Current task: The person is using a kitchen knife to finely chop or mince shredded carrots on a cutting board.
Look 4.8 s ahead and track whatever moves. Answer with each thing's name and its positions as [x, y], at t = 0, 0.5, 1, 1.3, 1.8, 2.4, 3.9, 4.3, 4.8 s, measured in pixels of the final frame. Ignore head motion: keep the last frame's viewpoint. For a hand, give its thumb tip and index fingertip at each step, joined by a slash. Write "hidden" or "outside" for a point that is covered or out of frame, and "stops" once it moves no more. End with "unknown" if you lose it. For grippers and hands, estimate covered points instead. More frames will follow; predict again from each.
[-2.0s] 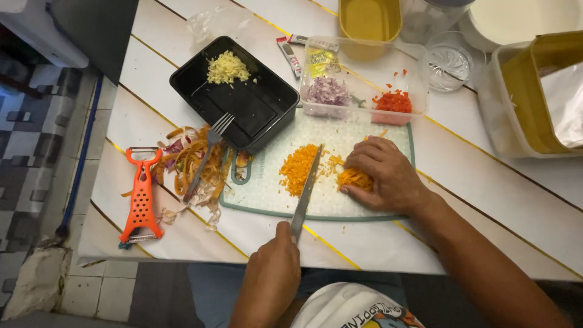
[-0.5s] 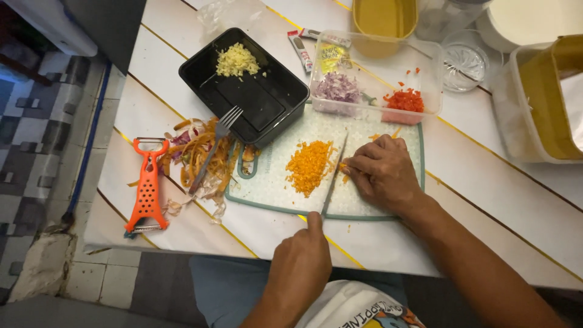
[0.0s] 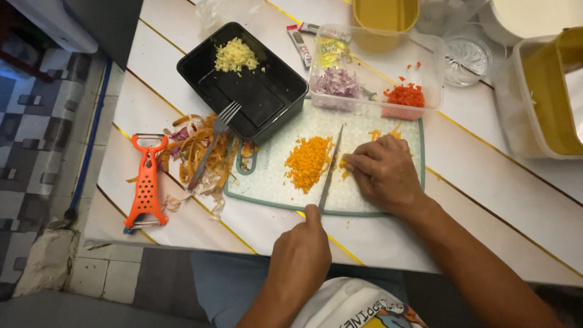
bunch of shredded carrot strips: [362, 164] [362, 166] [363, 164] [363, 166] [364, 166] [364, 166] [372, 165] [384, 164] [375, 165]
left hand: [307, 239]/[314, 230] [317, 232]/[323, 220] [319, 235]/[325, 223] [313, 243]/[319, 229] [317, 236]/[323, 222] [319, 241]/[323, 228] [318, 234]/[316, 231] [318, 229]/[315, 230] [315, 227]/[310, 229]
right hand: [346, 163]/[343, 158] [346, 164]/[346, 164] [352, 163]/[352, 167] [354, 165]/[347, 162] [356, 165]/[356, 168] [350, 165]/[352, 168] [344, 178]/[351, 159] [429, 146]/[417, 135] [397, 141]/[391, 127]

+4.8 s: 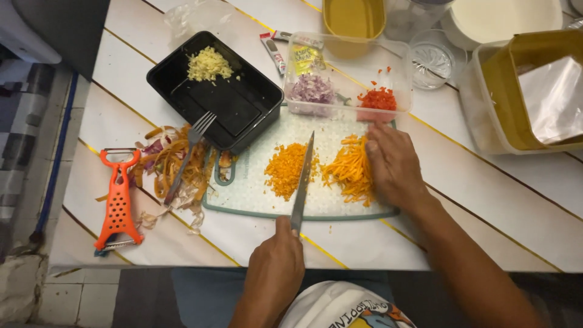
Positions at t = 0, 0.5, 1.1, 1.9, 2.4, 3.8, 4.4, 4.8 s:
kitchen knife: [302, 190] [304, 189] [303, 190] [314, 183] [319, 182] [317, 183] [316, 182] [324, 184]
left hand: [297, 234]/[293, 237] [299, 234]/[295, 236] [298, 235]/[295, 237] [299, 241]/[303, 229] [304, 244]/[306, 231] [309, 236]/[308, 233] [303, 235]/[308, 228] [309, 244]/[314, 233]
right hand: [372, 144]/[366, 131] [337, 178]/[335, 139] [329, 180]/[327, 157] [322, 173]/[324, 171] [326, 172]/[328, 171] [326, 176]/[330, 174] [331, 176]/[329, 171] [330, 172]/[334, 171]

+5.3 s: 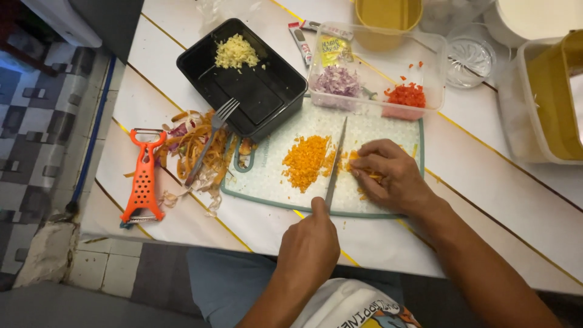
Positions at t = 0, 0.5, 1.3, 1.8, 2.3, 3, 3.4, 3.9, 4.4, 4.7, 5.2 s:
kitchen knife: [334, 173] [344, 166] [350, 167] [348, 171] [350, 168] [349, 174] [346, 174] [350, 177] [347, 187] [346, 175] [350, 179]
left hand: [322, 226]/[323, 222] [325, 221]/[328, 213] [327, 223]/[331, 213] [334, 227]/[331, 219] [330, 224]/[335, 215] [330, 233]/[335, 222] [332, 225]/[331, 222] [329, 239]/[335, 227] [323, 244]/[328, 224] [336, 226]/[331, 225] [328, 239]/[332, 227]
right hand: [356, 169]/[352, 164] [356, 167]/[359, 171] [356, 168]/[357, 171] [355, 170]/[357, 170] [356, 169]/[359, 174] [360, 168]/[357, 169] [353, 183]/[354, 163] [357, 173]/[359, 172] [358, 174]/[361, 176] [359, 176]/[358, 165] [362, 169]/[363, 172]

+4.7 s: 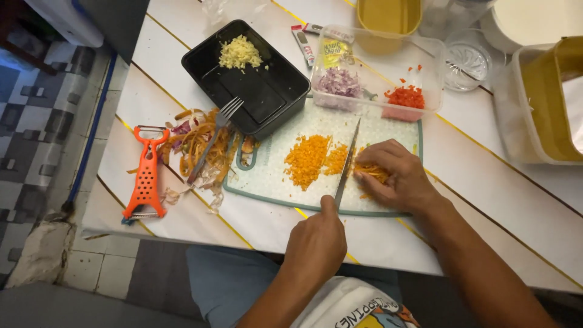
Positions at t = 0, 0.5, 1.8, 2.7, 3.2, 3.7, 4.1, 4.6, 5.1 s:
left hand: [336, 222]/[331, 220] [327, 234]/[332, 223] [340, 220]/[332, 214] [325, 237]/[330, 225] [332, 223]/[336, 211] [333, 232]/[336, 222] [333, 226]/[337, 214] [331, 219]/[328, 219] [330, 219]/[327, 218]
right hand: [359, 172]/[358, 162] [361, 166]/[362, 168] [359, 170]/[362, 170] [361, 169]/[363, 170] [362, 168]/[365, 172] [363, 168]/[363, 169] [359, 170]/[364, 172] [373, 163]/[366, 146] [351, 179]/[356, 148]

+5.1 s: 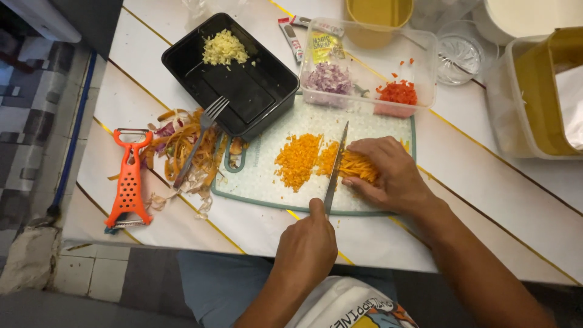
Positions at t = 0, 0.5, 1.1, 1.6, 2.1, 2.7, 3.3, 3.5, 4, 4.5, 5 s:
left hand: [323, 223]/[321, 221] [324, 220]/[319, 221] [319, 229]/[321, 219] [319, 220]/[320, 214] [319, 227]/[320, 218] [319, 225]/[318, 220] [318, 236]/[322, 223] [319, 229]/[324, 220] [320, 235]/[324, 223] [321, 214]/[321, 211] [319, 234]/[322, 225]
right hand: [344, 181]/[349, 149] [345, 170]/[346, 166] [344, 173]/[348, 169] [347, 173]/[350, 155] [345, 173]/[349, 170] [345, 170]/[347, 168] [344, 171]/[349, 172] [347, 170]/[349, 171] [349, 170]/[350, 170] [346, 178]/[347, 170] [347, 170]/[352, 171]

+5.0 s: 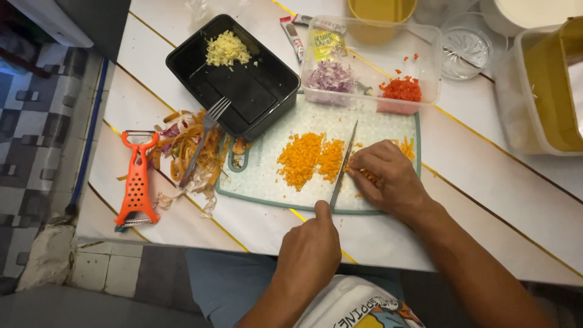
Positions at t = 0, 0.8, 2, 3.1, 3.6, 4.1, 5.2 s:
left hand: [321, 233]/[324, 224] [325, 228]/[327, 219] [325, 233]/[329, 222] [328, 222]/[325, 219] [324, 222]/[330, 214] [317, 230]/[323, 224] [325, 226]/[328, 218]

